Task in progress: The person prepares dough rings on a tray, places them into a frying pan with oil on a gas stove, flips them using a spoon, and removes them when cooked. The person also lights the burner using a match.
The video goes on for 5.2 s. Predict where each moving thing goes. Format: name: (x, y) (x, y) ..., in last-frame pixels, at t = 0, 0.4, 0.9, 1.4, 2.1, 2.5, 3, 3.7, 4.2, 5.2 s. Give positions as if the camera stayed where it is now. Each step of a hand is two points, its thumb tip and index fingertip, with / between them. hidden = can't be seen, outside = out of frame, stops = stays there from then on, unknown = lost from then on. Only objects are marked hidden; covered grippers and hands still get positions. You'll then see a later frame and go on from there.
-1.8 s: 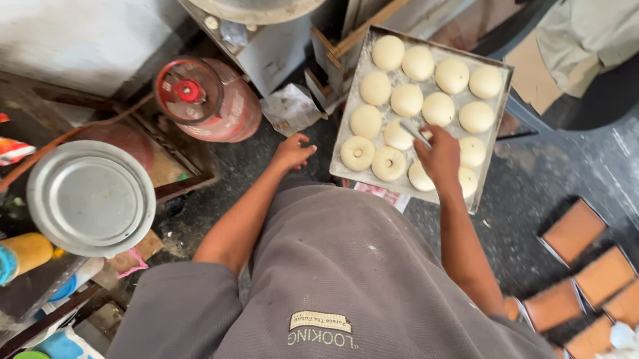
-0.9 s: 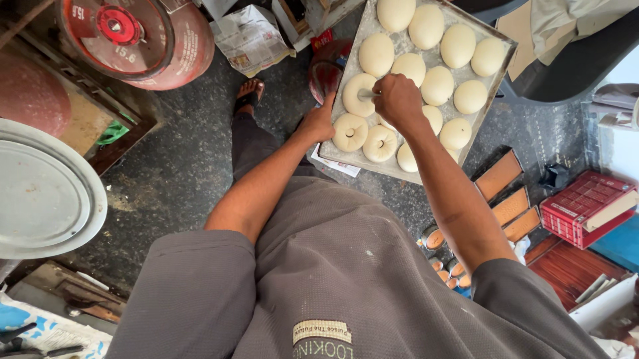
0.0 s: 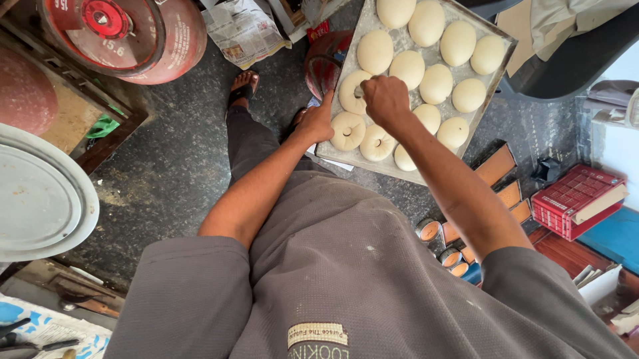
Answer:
square metal baking tray: (414, 83) (411, 81) (403, 82) (407, 83) (404, 80) (403, 85) (400, 83) (476, 79) stops
metal cone cutter: (360, 92) (359, 92) (405, 99) (379, 101) (367, 103) (359, 102) (364, 102) (360, 104) (332, 118) (355, 110)
left hand: (326, 131)/(330, 88) (326, 131)/(328, 88) (310, 129)/(309, 85) (301, 128)/(297, 83) (296, 126)/(287, 83) (291, 128)/(280, 86) (284, 128)/(269, 91) (313, 131)/(308, 130) (300, 134)/(297, 135) (308, 140)/(301, 130)
right hand: (366, 97)/(369, 95) (360, 93)/(374, 93) (409, 108)/(408, 95) (387, 106)/(384, 98) (368, 105)/(372, 106) (361, 101)/(365, 103) (369, 108)/(372, 102) (352, 119)/(356, 124) (337, 133)/(339, 132) (349, 131)/(352, 129)

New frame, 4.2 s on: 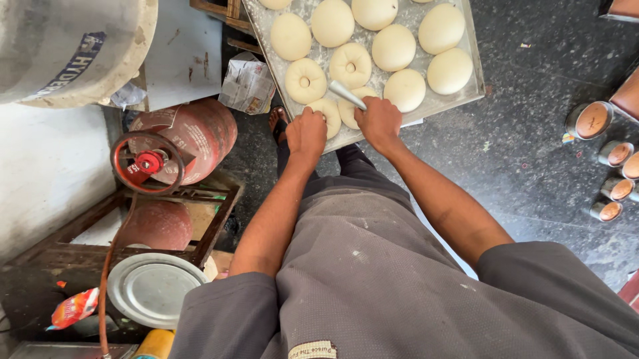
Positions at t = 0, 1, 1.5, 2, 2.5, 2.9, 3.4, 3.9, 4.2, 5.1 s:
metal cone cutter: (348, 96) (370, 80) (346, 117) (357, 54) (413, 62) (424, 115) (428, 126) (396, 116) (329, 157) (417, 88)
small dough scraps: hidden (315, 128) (332, 135) (288, 133) hidden hidden hidden (300, 141) (309, 140) (332, 137)
left hand: (320, 121)/(318, 122) (319, 127)/(313, 118) (338, 119)/(341, 129) (290, 114)/(291, 127) (310, 118)/(311, 125) (330, 100)/(328, 97) (307, 104)/(302, 105) (297, 130)/(300, 135) (319, 133)/(325, 139) (335, 116)/(343, 122)
right hand: (356, 110)/(361, 108) (367, 105)/(372, 102) (334, 137)/(341, 131) (364, 71)/(373, 72) (391, 87)/(395, 88) (402, 127)/(404, 135) (407, 139)/(410, 145) (374, 138)/(378, 142) (331, 172)/(331, 162) (402, 114)/(407, 112)

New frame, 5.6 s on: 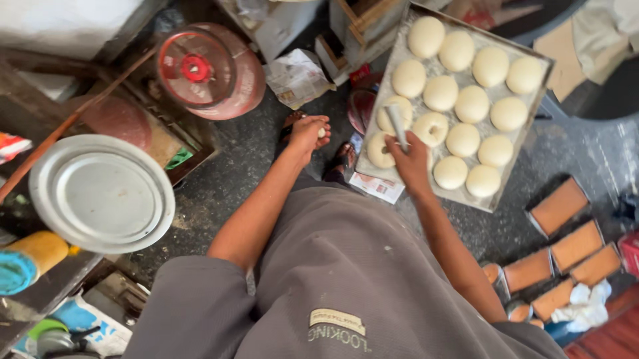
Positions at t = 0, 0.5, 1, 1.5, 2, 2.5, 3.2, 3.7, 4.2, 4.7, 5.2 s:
square metal baking tray: (457, 105) (457, 105) (457, 105) (457, 105) (473, 58) (463, 74) outside outside outside outside outside
metal cone cutter: (397, 125) (409, 118) (320, 85) (435, 75) (544, 101) (569, 89) outside (122, 211) (104, 203) (113, 176) (80, 208)
small dough scraps: (321, 133) (310, 116) (295, 95) (304, 88) (312, 81) (312, 81) hidden hidden hidden hidden hidden
left hand: (323, 120)/(328, 120) (304, 71)/(288, 62) (271, 60)/(296, 66) (270, 82)/(251, 67) (354, 65)/(344, 75) (350, 80)/(344, 92) (217, 282)/(231, 265) outside outside/(213, 345) (211, 354)/(226, 338) (205, 344)/(218, 326)
right hand: (386, 137)/(388, 139) (399, 130)/(399, 135) (319, 106)/(319, 107) (428, 91)/(441, 81) (529, 109)/(535, 111) (545, 100)/(548, 97) (325, 48)/(326, 35) (138, 228)/(149, 221) (114, 220)/(124, 214) (113, 194)/(115, 183) (106, 237)/(84, 234)

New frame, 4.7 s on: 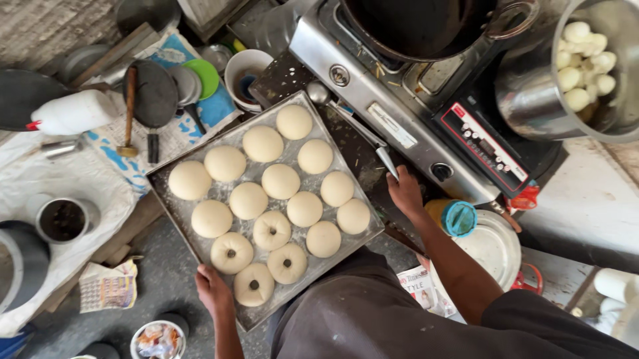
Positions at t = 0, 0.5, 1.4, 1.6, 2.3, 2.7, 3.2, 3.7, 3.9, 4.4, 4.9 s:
square metal baking tray: (265, 207) (272, 201) (274, 200) (275, 201) (277, 202) (284, 211) (283, 205) (282, 201) (282, 201) (281, 206) (280, 209)
metal cone cutter: (386, 162) (388, 156) (401, 166) stops
dough ring: (272, 230) (272, 230) (272, 230) (282, 217) (283, 223) (375, 71) outside (439, 18) stops
dough ring: (254, 285) (254, 285) (254, 285) (254, 285) (254, 285) (254, 285) (254, 285) (254, 285) (254, 285) (272, 272) (270, 277)
left hand: (203, 265)/(214, 271) (212, 254)/(222, 254) (218, 247)/(230, 247) (219, 248)/(231, 249) (223, 248)/(232, 249) (230, 258)/(238, 260) (228, 258)/(240, 263) (225, 254)/(235, 255) (218, 254)/(228, 251) stops
right hand: (389, 174)/(396, 175) (370, 182)/(378, 168) (296, 243)/(291, 226) (285, 223)/(280, 204) (281, 229)/(275, 212) (383, 74)/(389, 45) outside (430, 96)/(439, 90) (288, 238)/(288, 224) (268, 282)/(257, 256) (271, 281)/(255, 267)

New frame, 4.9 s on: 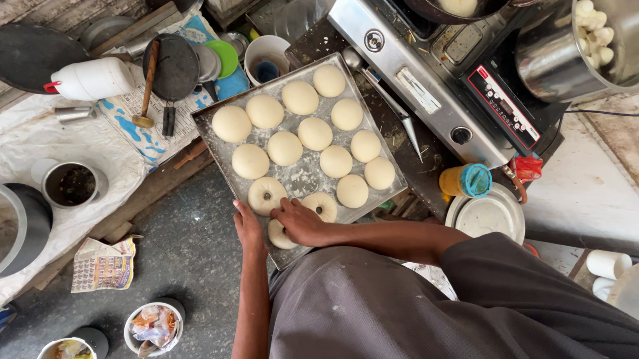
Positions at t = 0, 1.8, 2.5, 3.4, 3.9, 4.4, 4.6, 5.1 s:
square metal baking tray: (300, 160) (305, 145) (306, 144) (304, 152) (303, 156) (302, 148) (303, 144) (300, 155)
dough ring: (283, 232) outside stops
dough ring: (267, 195) (267, 195) (272, 185) outside outside hidden hidden hidden
left hand: (236, 201)/(241, 207) (247, 195)/(249, 202) (241, 191)/(253, 195) (241, 197)/(248, 204) (238, 202)/(244, 209) (241, 196)/(245, 202) (242, 191)/(245, 200) (236, 194)/(240, 204)

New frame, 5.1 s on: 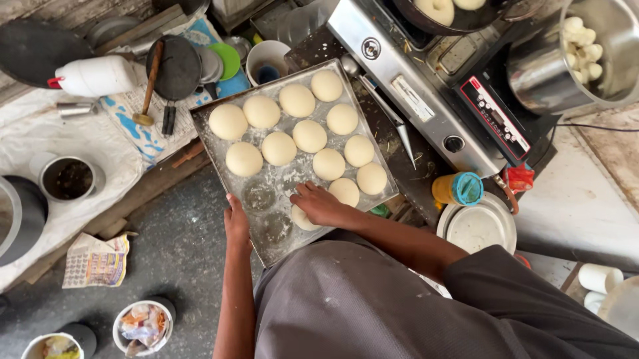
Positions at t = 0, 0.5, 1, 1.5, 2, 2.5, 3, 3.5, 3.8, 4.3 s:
square metal baking tray: (295, 160) (295, 161) (293, 160) (292, 159) (289, 162) (293, 157) (290, 151) (284, 144) (280, 150) (394, 173)
dough ring: (306, 215) (306, 218) (309, 221) (428, 19) outside hidden hidden hidden hidden hidden
left hand: (229, 195)/(233, 205) (227, 197)/(233, 206) (227, 198)/(234, 206) (226, 198)/(234, 205) (222, 201)/(227, 210) (227, 197)/(232, 205) (222, 184)/(223, 188) (210, 170)/(214, 181) (191, 180)/(196, 190) (298, 176)/(288, 178)
right hand: (310, 210)/(293, 200) (309, 214)/(296, 201) (315, 223)/(302, 210) (439, 31)/(448, 3) outside outside (377, 171)/(388, 173) (377, 154)/(373, 172) (385, 165)/(376, 183) (467, 239)/(446, 246)

